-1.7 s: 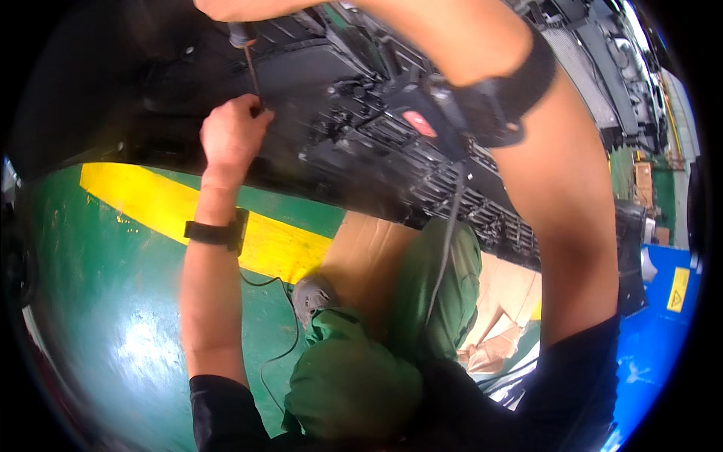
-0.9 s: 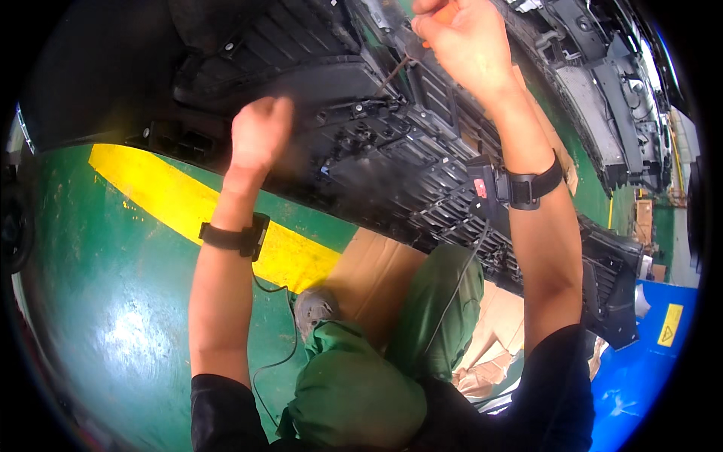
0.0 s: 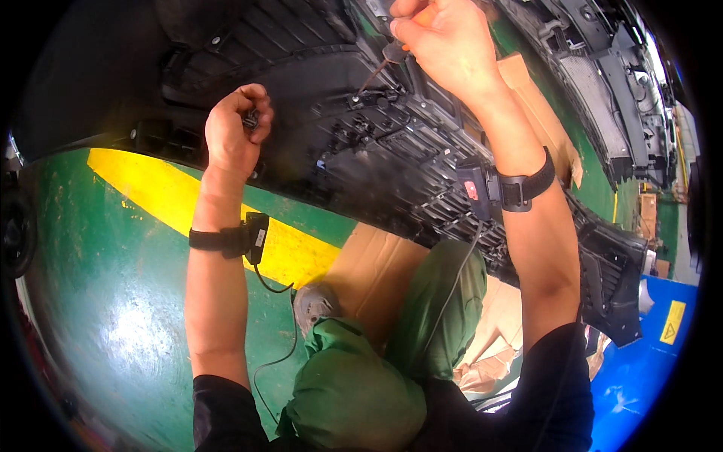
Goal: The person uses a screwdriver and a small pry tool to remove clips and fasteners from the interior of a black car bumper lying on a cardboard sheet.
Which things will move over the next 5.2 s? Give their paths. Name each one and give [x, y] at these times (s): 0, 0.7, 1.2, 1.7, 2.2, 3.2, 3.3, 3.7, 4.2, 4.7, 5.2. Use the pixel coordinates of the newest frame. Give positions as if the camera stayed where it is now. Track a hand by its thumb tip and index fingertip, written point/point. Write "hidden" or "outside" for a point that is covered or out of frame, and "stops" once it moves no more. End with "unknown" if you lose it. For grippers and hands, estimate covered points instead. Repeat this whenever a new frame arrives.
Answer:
orange and black screwdriver: [393, 53] [374, 52] [370, 46] [365, 39] [351, 40] [368, 39] [364, 44] [376, 31] [384, 29] [377, 39] [379, 37]
black car bumper: [395, 156] [395, 156] [395, 156] [395, 156] [347, 148] [360, 143] [362, 148] [369, 148] [379, 145] [395, 151] [409, 158]
left hand: [248, 100]/[261, 94] [246, 101]/[258, 93] [276, 149]/[283, 156] [294, 200]/[286, 203] [292, 179]/[289, 194] [296, 177]/[295, 190] [297, 176]/[295, 188] [295, 176]/[293, 188] [295, 178]/[294, 180] stops
right hand: [406, 21]/[409, 16] outside outside/[373, 6] outside outside outside outside outside outside outside/[404, 6] outside

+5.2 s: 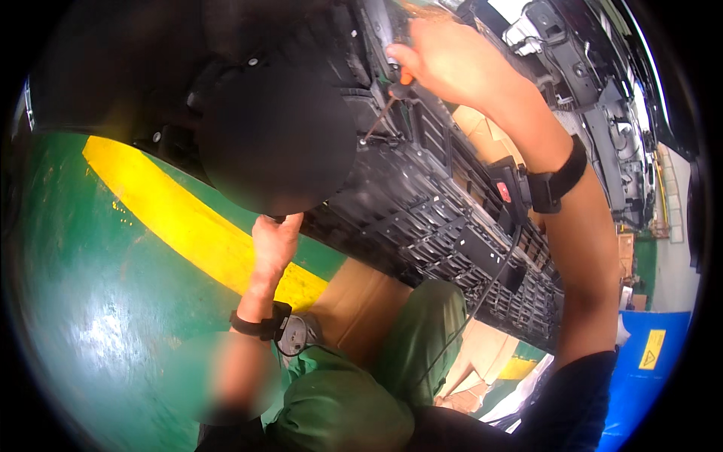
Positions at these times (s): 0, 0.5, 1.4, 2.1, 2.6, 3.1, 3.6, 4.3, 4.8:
orange and black screwdriver: [398, 92] [384, 91] [399, 94] hidden hidden hidden [409, 105] [302, 148] [260, 171]
black car bumper: [407, 203] [409, 201] [532, 241] [532, 241] [532, 241] [532, 241] [532, 241] [532, 241] [382, 193]
left hand: [296, 206]/[294, 211] [289, 207]/[287, 209] [345, 252]/[325, 249] [348, 137]/[344, 126] [339, 135]/[327, 124] [346, 138]/[336, 131] [365, 141]/[356, 138] [280, 233]/[276, 228] [297, 214]/[272, 202]
right hand: [406, 57]/[420, 49] [375, 64]/[386, 46] [392, 73]/[408, 72] [365, 82]/[363, 73] [363, 91]/[362, 73] [386, 100]/[382, 89] [421, 83]/[427, 69] [374, 56]/[363, 23] [300, 86]/[297, 49]

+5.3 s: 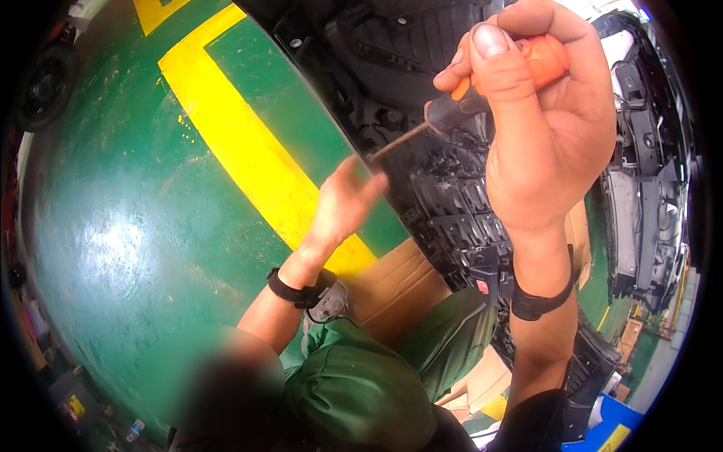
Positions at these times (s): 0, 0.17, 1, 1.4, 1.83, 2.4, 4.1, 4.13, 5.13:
orange and black screwdriver: [444, 114] [468, 98] [453, 112] [450, 113] [472, 101] [473, 95] hidden hidden hidden
black car bumper: [455, 192] [457, 193] [456, 192] [455, 194] [458, 193] [457, 192] [491, 215] [493, 215] [497, 218]
left hand: [384, 177]/[363, 171] [386, 177]/[365, 172] [382, 176]/[365, 174] [384, 176]/[364, 178] [386, 175]/[363, 181] [385, 175]/[362, 181] [349, 202]/[341, 198] [351, 200]/[343, 196] [347, 185]/[345, 179]
right hand: [520, 61]/[518, 39] [524, 62]/[521, 40] [526, 59]/[529, 44] [526, 60]/[526, 47] [527, 40]/[530, 33] [529, 18]/[533, 20] [303, 19]/[330, 1] [320, 16]/[340, 4] outside/[351, 10]

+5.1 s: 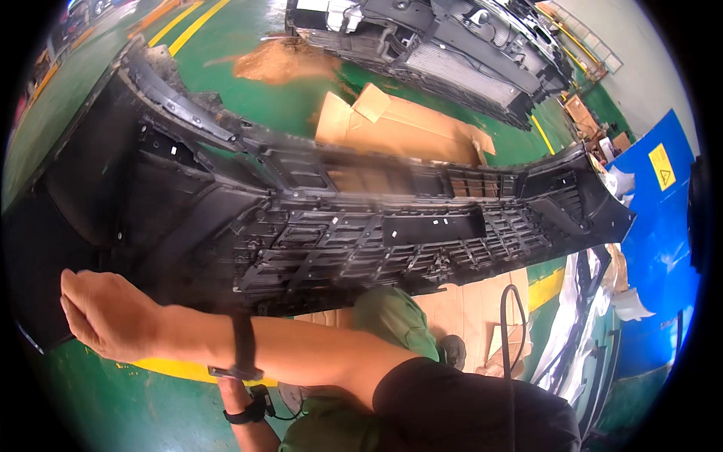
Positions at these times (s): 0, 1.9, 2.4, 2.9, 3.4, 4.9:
black car bumper: [328, 232] [340, 232] [341, 231] [342, 233] [325, 224] [325, 224]
left hand: [214, 329]/[212, 324] [208, 326]/[208, 320] [206, 325]/[206, 316] [206, 337]/[197, 327] [176, 318]/[168, 309] [166, 319]/[150, 306]
right hand: [72, 308]/[81, 310] [100, 364]/[112, 358] [85, 297]/[84, 284] [76, 311]/[91, 307] [101, 346]/[97, 325] [102, 339]/[87, 324]

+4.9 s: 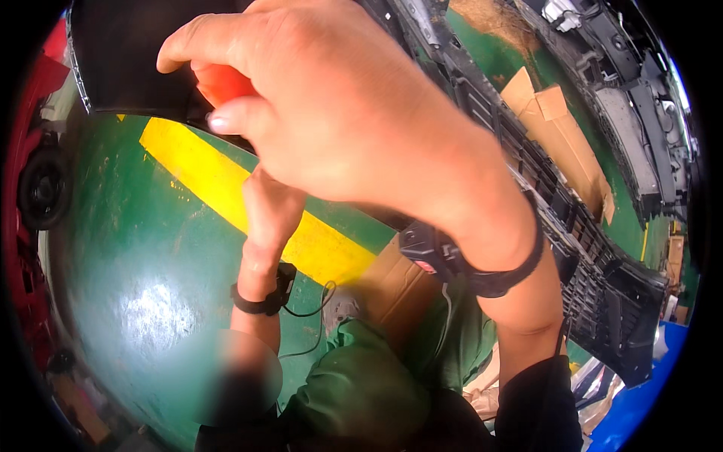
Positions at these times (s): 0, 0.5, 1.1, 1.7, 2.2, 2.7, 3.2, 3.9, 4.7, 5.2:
orange and black screwdriver: [226, 88] [272, 79] [288, 110] [478, 19] outside outside outside [148, 38] [171, 32] [77, 103]
black car bumper: [503, 153] [503, 153] [503, 153] [503, 153] [503, 153] [395, 145] [396, 148] [395, 146] [392, 183] [460, 82]
left hand: [291, 156]/[282, 133] [321, 174]/[312, 180] [320, 173]/[312, 175] [295, 175]/[302, 184] [300, 145]/[288, 154] [299, 152]/[295, 155] [300, 152]/[296, 160] [300, 152]/[294, 161] [307, 162]/[301, 165] [295, 157]/[293, 147]
right hand: [228, 117]/[216, 86] [287, 101]/[261, 68] [271, 88]/[246, 37] outside unknown

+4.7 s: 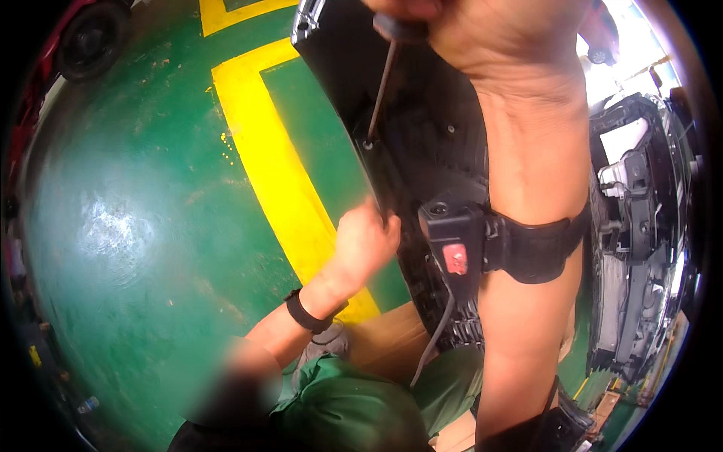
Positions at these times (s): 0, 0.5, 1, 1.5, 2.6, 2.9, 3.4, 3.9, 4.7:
orange and black screwdriver: [399, 28] [366, 22] [352, 21] [368, 31] [420, 17] [409, 31] [418, 18] [396, 23] [382, 104]
black car bumper: [435, 266] [573, 228] [564, 245] [564, 240] [471, 242] [461, 263] [463, 256] [449, 248] [460, 255]
left hand: [391, 216]/[381, 214] [392, 211]/[393, 200] [390, 220]/[389, 204] [391, 220]/[391, 205] [391, 215]/[383, 210] stops

